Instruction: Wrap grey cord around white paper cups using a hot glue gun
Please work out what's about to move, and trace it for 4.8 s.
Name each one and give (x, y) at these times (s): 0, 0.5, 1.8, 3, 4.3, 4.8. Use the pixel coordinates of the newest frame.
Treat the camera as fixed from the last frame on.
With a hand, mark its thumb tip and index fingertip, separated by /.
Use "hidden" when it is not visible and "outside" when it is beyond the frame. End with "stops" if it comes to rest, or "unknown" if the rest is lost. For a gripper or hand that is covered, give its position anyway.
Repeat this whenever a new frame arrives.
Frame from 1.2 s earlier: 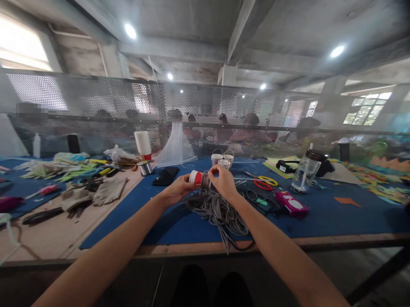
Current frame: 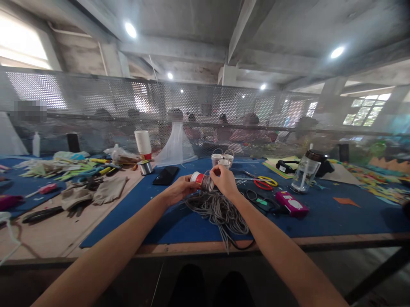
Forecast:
red and white paper cup wrapped in cord: (201, 180) (200, 181) (202, 181) (201, 178) (197, 171) (194, 170)
left hand: (201, 187)/(202, 181) (202, 187)/(202, 181) (201, 191)/(205, 183) (197, 176)/(201, 177) (192, 170)/(194, 172) (189, 169)/(191, 169)
right hand: (212, 172)/(212, 173) (210, 173)/(211, 174) (214, 172)/(210, 171) (214, 169)/(210, 169) (217, 182)/(226, 189) (223, 172)/(223, 179)

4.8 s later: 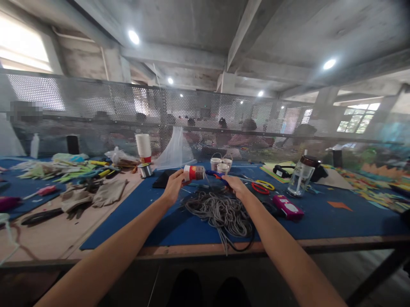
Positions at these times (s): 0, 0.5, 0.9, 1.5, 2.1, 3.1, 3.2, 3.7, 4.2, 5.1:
red and white paper cup wrapped in cord: (194, 173) (191, 171) (192, 171) (195, 172) (191, 170) (191, 171) (189, 170) (185, 168) (190, 168) (193, 168)
blue hot glue gun: (219, 176) (219, 166) (220, 164) (221, 164) (211, 173) (214, 171) (213, 170) (216, 170) (211, 174) (212, 173)
left hand: (189, 172)/(191, 173) (187, 170)/(187, 172) (188, 171)/(189, 173) (192, 172)/(192, 173) (189, 171)/(190, 171) (189, 171)/(188, 172) (187, 171)/(186, 171) (183, 169)/(182, 169) (189, 171)/(189, 171) (192, 172)/(192, 172)
right hand: (222, 176)/(222, 182) (220, 172)/(220, 171) (217, 172)/(219, 171) (217, 170)/(215, 172) (207, 179)/(209, 178) (207, 178)/(206, 177) (207, 178)/(206, 178) (210, 176)/(211, 177) (206, 180)/(207, 182) (207, 179)/(210, 178)

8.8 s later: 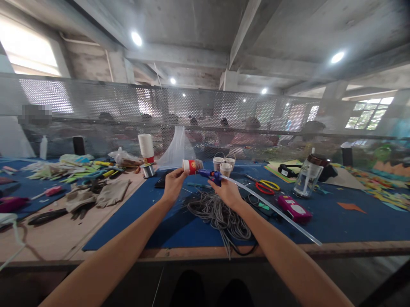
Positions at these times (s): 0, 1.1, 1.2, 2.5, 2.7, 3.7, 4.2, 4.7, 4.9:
red and white paper cup wrapped in cord: (192, 166) (195, 169) (195, 169) (195, 170) stops
blue hot glue gun: (213, 176) (216, 173) (216, 173) (219, 169) (222, 167) (220, 180) (220, 183) stops
right hand: (210, 182)/(213, 177) (212, 179)/(215, 177) (213, 179)/(216, 176) (213, 175)/(214, 183) (217, 174)/(217, 177) (219, 181)/(225, 188) (221, 183)/(228, 184) (196, 183)/(196, 180) (195, 184)/(194, 182)

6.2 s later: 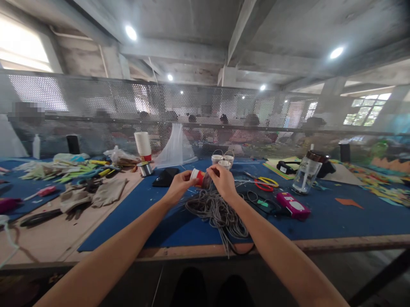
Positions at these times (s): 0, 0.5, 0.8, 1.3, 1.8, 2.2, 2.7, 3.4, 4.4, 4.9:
left hand: (200, 180)/(200, 176) (201, 182)/(201, 178) (200, 182)/(201, 178) (200, 183)/(201, 178) (201, 183)/(201, 178) (201, 183)/(201, 179) (201, 184)/(201, 180) (203, 186)/(203, 180) (195, 177)/(197, 172) (191, 172)/(195, 173)
right hand: (208, 169)/(208, 171) (208, 170)/(209, 172) (209, 170)/(209, 172) (209, 170)/(209, 173) (209, 171)/(209, 173) (209, 171)/(210, 174) (209, 172)/(209, 175) (209, 174)/(210, 176) (201, 181)/(204, 167) (199, 183)/(201, 168)

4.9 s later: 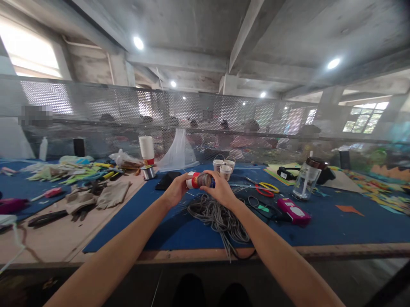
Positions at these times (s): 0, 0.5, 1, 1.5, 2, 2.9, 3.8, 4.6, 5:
red and white paper cup wrapped in cord: (199, 180) (199, 178) (197, 175) (195, 173) (195, 174) (191, 173) (197, 175) stops
blue hot glue gun: hidden hidden hidden (222, 187) (221, 186) (222, 167) (217, 178) stops
right hand: (202, 187)/(204, 172) (212, 176)/(208, 172) (211, 178)/(209, 176) (231, 185)/(236, 188) (224, 188)/(228, 192) (223, 173)/(224, 171) (212, 183)/(214, 183) (213, 183)/(217, 180) (213, 183)/(217, 180)

